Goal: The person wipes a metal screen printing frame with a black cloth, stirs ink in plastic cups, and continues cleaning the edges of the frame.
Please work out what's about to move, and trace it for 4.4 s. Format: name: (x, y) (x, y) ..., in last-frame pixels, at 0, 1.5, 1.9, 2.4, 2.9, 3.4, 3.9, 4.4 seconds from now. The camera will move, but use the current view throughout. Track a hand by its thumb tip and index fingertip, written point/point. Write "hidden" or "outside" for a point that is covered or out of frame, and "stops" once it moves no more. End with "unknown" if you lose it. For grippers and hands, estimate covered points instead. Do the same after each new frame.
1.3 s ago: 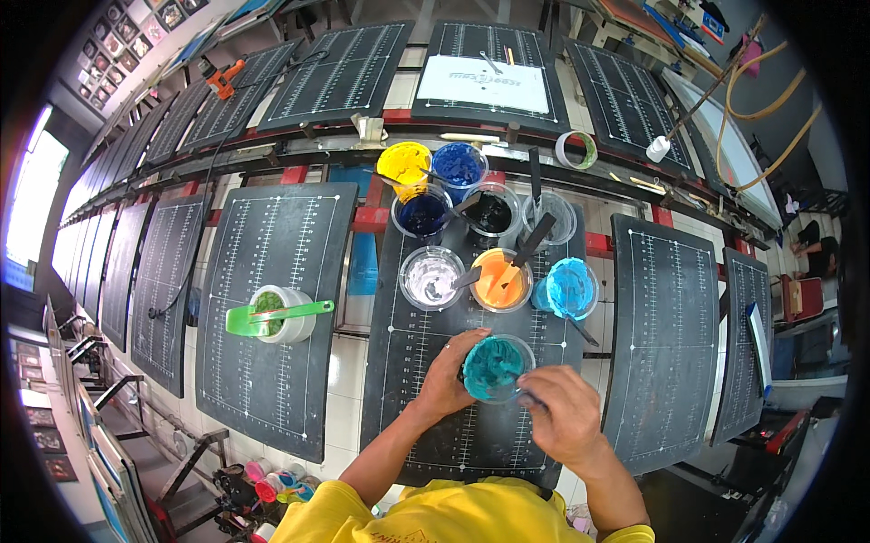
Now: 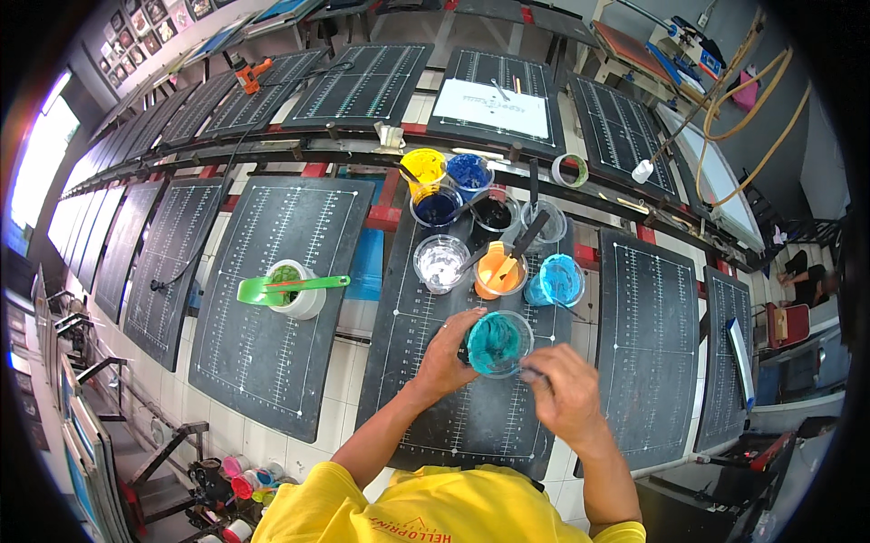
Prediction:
clear plastic cup of teal ink: (499, 343) (496, 353) (497, 352) (494, 355) (491, 356) (488, 358) (487, 377) (477, 371)
left hand: (489, 360)/(483, 314) (488, 369)/(486, 322) (485, 366)/(483, 322) (485, 368)/(480, 325) (484, 370)/(478, 326) (485, 375)/(477, 327) (475, 416)/(492, 361) (467, 404)/(476, 346)
right hand: (528, 380)/(531, 361) (523, 372)/(527, 359) (534, 378)/(540, 366) (526, 371)/(534, 362) (525, 374)/(531, 364) (532, 382)/(539, 371) (537, 396)/(527, 384) (545, 397)/(540, 384)

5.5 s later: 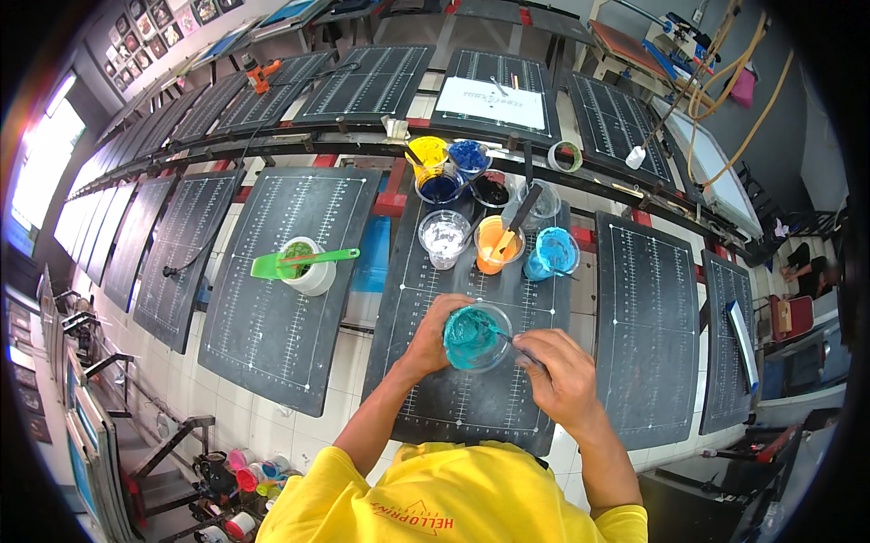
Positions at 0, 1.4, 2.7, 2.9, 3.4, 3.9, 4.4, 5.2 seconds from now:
clear plastic cup of teal ink: (477, 338) (485, 336) (478, 339) (479, 339) (482, 338) (472, 318) (477, 298) (482, 296)
black ink stirring spatula: (518, 349) (523, 349) (512, 364) (500, 368) (512, 352) (513, 326) (512, 305) (515, 297)
left hand: (478, 343)/(472, 305) (488, 342)/(480, 302) (481, 345)/(475, 305) (481, 346)/(476, 305) (482, 347)/(477, 305) (480, 332)/(473, 298) (485, 320)/(476, 283) (492, 322)/(481, 285)
right hand: (520, 361)/(525, 343) (516, 362)/(524, 347) (507, 372)/(514, 358) (503, 370)/(508, 356) (511, 358)/(517, 346) (527, 345)/(537, 304) (582, 337)/(557, 327) (539, 362)/(532, 356)

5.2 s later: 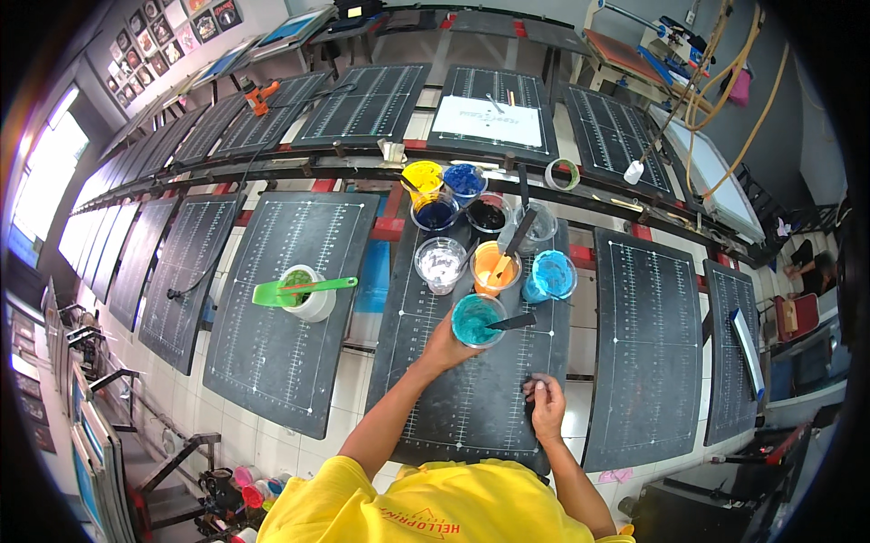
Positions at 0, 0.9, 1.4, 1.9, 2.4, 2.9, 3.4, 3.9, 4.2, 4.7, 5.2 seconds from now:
clear plastic cup of white ink: (440, 263) (441, 266) (426, 277) (434, 270) stops
left hand: (491, 345)/(479, 309) (452, 290)/(430, 266) (440, 297)/(419, 271) (450, 293)/(423, 269) (439, 304)/(414, 275) (429, 359)/(413, 333) (428, 356)/(411, 331) (425, 356)/(408, 329) (415, 353)/(401, 330) (462, 397)/(464, 389) (658, 449)/(667, 424)
right hand: (539, 383)/(532, 377) (535, 384)/(530, 377) (533, 384)/(530, 379) (533, 384)/(530, 378) (533, 383)/(529, 377) (533, 382)/(529, 377) (537, 375)/(534, 376) (576, 400)/(570, 412) (589, 421)/(582, 440) (611, 450)/(608, 438) (687, 474)/(672, 466)

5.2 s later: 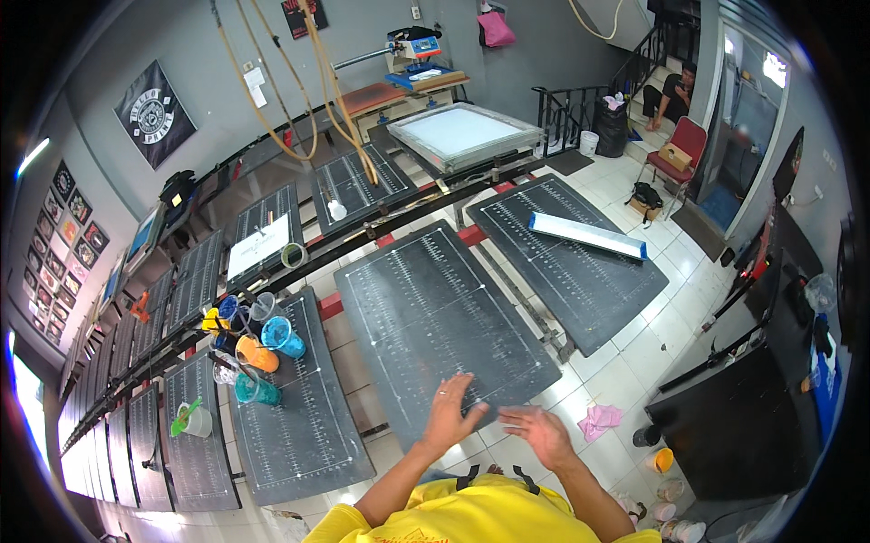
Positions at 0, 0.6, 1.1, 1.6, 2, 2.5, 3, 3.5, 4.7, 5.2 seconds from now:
black cloth: hidden (802, 299) (802, 299) (802, 299) (804, 306) (761, 234) (707, 176) (655, 135) (543, 94) (504, 86)
left hand: (481, 404)/(471, 377) (535, 350)/(536, 344) (624, 322)/(629, 317) (671, 305)/(672, 301) (692, 277)/(690, 280) (645, 272)/(643, 280) (642, 205)/(639, 209) (645, 132)/(649, 142) (542, 102)/(535, 99) (516, 109)/(511, 114)
right hand: (540, 407)/(512, 410) (600, 421)/(586, 424) (648, 387)/(639, 391) (782, 335)/(778, 334) (795, 314)/(803, 321) (797, 341)/(802, 346) (773, 228)/(774, 229) (654, 132)/(652, 138) (534, 99)/(532, 106) (496, 88)/(496, 95)

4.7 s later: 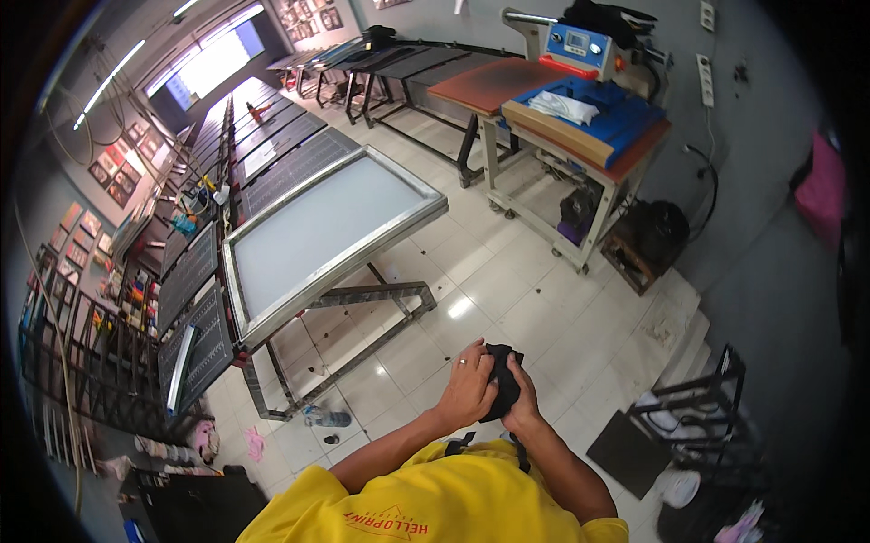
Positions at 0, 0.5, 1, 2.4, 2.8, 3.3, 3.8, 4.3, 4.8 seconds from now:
black cloth: (500, 380) (527, 256) (454, 164) (328, 176) (324, 170) (303, 118) (314, 137) (314, 161) (373, 208)
metal screen printing frame: (330, 233) (330, 233) (330, 233) (327, 245) (324, 239) (278, 215) (254, 292) (322, 442) (371, 444)
left hand: (497, 382)/(497, 357) (436, 311)/(433, 303) (345, 296)/(348, 304) (371, 276)/(386, 297) (375, 270)/(385, 292) (348, 277)/(356, 290) (298, 445)/(307, 434) (350, 495)/(358, 477) (397, 472)/(405, 459)
right hand: (519, 356)/(498, 355) (525, 242)/(517, 251) (454, 160)/(451, 161) (324, 184)/(325, 184) (319, 177)/(319, 178) (295, 125)/(296, 126) (297, 145)/(296, 155) (298, 160)/(288, 171) (356, 276)/(336, 265)

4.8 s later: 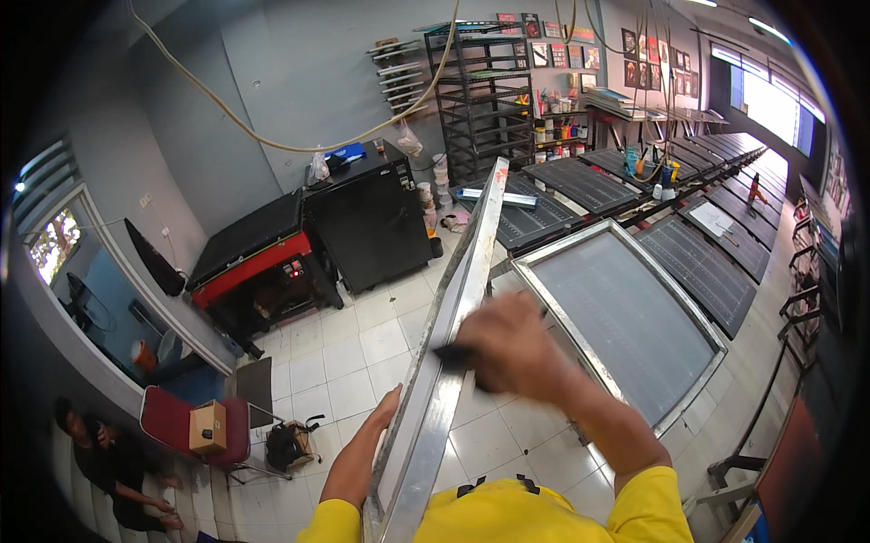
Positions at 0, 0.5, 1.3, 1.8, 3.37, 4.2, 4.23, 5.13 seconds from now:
black cloth: (465, 358) (514, 254) (549, 186) (493, 295) (542, 246) (524, 291) (543, 259) (497, 439)
metal screen printing frame: (435, 367) (452, 352) (472, 341) (445, 377) (464, 338) (469, 315) (475, 313) (424, 276)
left hand: (405, 382)/(418, 391) (413, 377)/(422, 389) (418, 371)/(420, 381) (409, 387)/(420, 398) (405, 387)/(425, 393) (416, 370)/(430, 372) (419, 371)/(433, 373) (414, 349)/(432, 346)
right hand: (474, 352)/(469, 335) (507, 271)/(501, 251) (549, 179)/(556, 179) (498, 283)/(489, 266) (568, 210)/(539, 221) (532, 285)/(546, 279) (545, 245)/(562, 238) (488, 464)/(490, 450)

